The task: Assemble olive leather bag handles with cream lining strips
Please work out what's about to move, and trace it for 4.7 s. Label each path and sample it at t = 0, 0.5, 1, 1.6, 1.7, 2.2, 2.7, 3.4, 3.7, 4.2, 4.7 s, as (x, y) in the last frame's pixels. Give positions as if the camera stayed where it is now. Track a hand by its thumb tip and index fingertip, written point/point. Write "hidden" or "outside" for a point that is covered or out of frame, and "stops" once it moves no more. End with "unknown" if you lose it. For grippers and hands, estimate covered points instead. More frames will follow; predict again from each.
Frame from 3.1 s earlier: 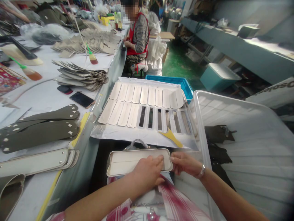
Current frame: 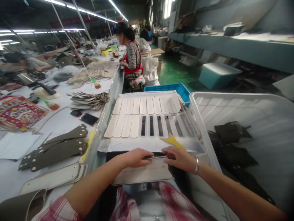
olive leather bag with cream base: (142, 171) (145, 174) (147, 177) (142, 172) (142, 172) (141, 173) (137, 173) (141, 169) (142, 171) (138, 173) (139, 172)
left hand: (147, 164)/(155, 158) (153, 163)/(159, 163) (154, 169)/(158, 162) (132, 164)/(142, 161) (132, 166)/(142, 162) (131, 168)/(141, 161) (118, 169)/(127, 164) (116, 169)/(122, 162) (121, 169)/(123, 162) (153, 186)/(154, 184) (153, 181)/(153, 183)
right hand: (165, 161)/(162, 153) (163, 159)/(166, 163) (163, 159)/(168, 164) (158, 160)/(152, 158) (156, 160)/(149, 160) (139, 161)/(136, 166) (126, 162)/(124, 166) (126, 162)/(125, 165) (149, 160)/(144, 160) (167, 184)/(165, 184) (165, 180)/(165, 180)

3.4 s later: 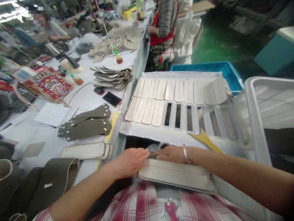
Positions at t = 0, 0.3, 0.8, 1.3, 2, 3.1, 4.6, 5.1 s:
olive leather bag with cream base: (176, 173) (176, 175) (172, 176) (174, 175) (172, 174) (171, 167) (169, 167) (174, 178)
left hand: (146, 164)/(151, 156) (151, 166)/(152, 156) (193, 199)/(192, 195) (193, 193)/(192, 194) (189, 187)/(188, 184) (168, 173)/(165, 174) (139, 169)/(139, 156) (152, 172)/(156, 158)
right hand: (158, 160)/(155, 161) (187, 165)/(177, 160) (213, 204)/(209, 201) (211, 198)/(209, 197) (193, 184)/(189, 201) (170, 174)/(165, 186) (142, 165)/(138, 179) (191, 194)/(192, 213)

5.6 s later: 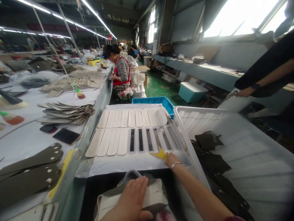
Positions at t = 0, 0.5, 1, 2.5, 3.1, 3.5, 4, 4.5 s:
olive leather bag with cream base: (132, 199) (137, 197) (133, 201) (133, 201) (138, 206) (135, 207) (133, 210) (131, 207)
yellow forked plastic tool: (161, 155) (161, 154) (172, 193) (169, 191) (174, 202) (180, 192) outside (177, 217)
left hand: (153, 217)/(148, 180) (150, 218)/(151, 176) (158, 184)/(163, 182) (158, 175)/(158, 186) (166, 188)/(168, 184) (163, 188)/(161, 185) outside/(157, 177) (159, 210)/(156, 179)
right hand: (163, 158)/(165, 156) (162, 156)/(163, 156) (170, 176)/(172, 185) (158, 171)/(163, 178) (162, 179)/(169, 187) (174, 176)/(182, 190) (184, 220)/(178, 219) (171, 211)/(169, 215)

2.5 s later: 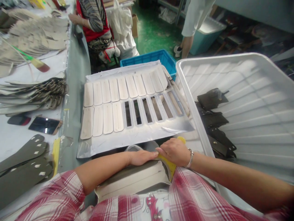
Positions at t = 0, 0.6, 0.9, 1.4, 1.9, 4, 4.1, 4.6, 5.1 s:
olive leather bag with cream base: (133, 181) (138, 187) (134, 188) (132, 193) (131, 188) (125, 180) (128, 188) (121, 193) (123, 188)
yellow forked plastic tool: (171, 162) (177, 171) (185, 164) (189, 195) (182, 189) (166, 189) (191, 205) (180, 164) (171, 159)
left hand: (158, 153)/(159, 159) (167, 167)/(170, 159) (164, 170)/(162, 161) (169, 202)/(158, 157) (160, 184)/(155, 159) (160, 192)/(153, 159) (161, 202)/(153, 161) (158, 205)/(163, 192) (156, 199)/(161, 188)
right hand: (157, 149)/(165, 154) (163, 156)/(172, 161) (177, 153)/(186, 163) (189, 200)/(181, 191) (175, 189)/(171, 187) (167, 192)/(165, 206) (182, 204)/(174, 201) (174, 179)/(166, 167) (140, 171)/(136, 168)

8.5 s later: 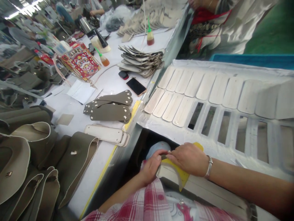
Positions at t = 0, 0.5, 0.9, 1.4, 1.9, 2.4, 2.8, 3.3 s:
olive leather bag with cream base: (204, 187) (186, 188) (174, 188) (201, 205) (201, 205) (204, 201) (210, 197) (212, 204)
yellow forked plastic tool: (181, 170) (178, 188) (175, 206) outside (146, 205) (151, 197) (156, 195) (157, 200)
left hand: (160, 156)/(167, 152) (167, 163)/(173, 166) (155, 165)/(161, 157) (146, 160)/(164, 157) (139, 159)/(161, 158) (154, 159)/(165, 158) (159, 157)/(168, 157) (178, 173)/(176, 160)

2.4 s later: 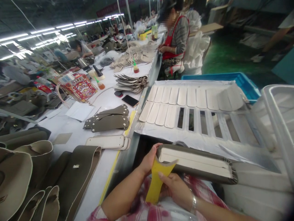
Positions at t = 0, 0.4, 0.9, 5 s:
olive leather bag with cream base: (196, 164) (209, 138) (246, 159) (158, 200)
olive leather strip with cream backing: (105, 142) (105, 142) (105, 142) (93, 140)
left hand: (155, 145)/(163, 145) (158, 144)/(164, 144) (174, 150)/(171, 144) (102, 136)/(104, 136)
right hand: (159, 172)/(154, 180) (164, 169)/(158, 179) (162, 170)/(161, 178) unknown

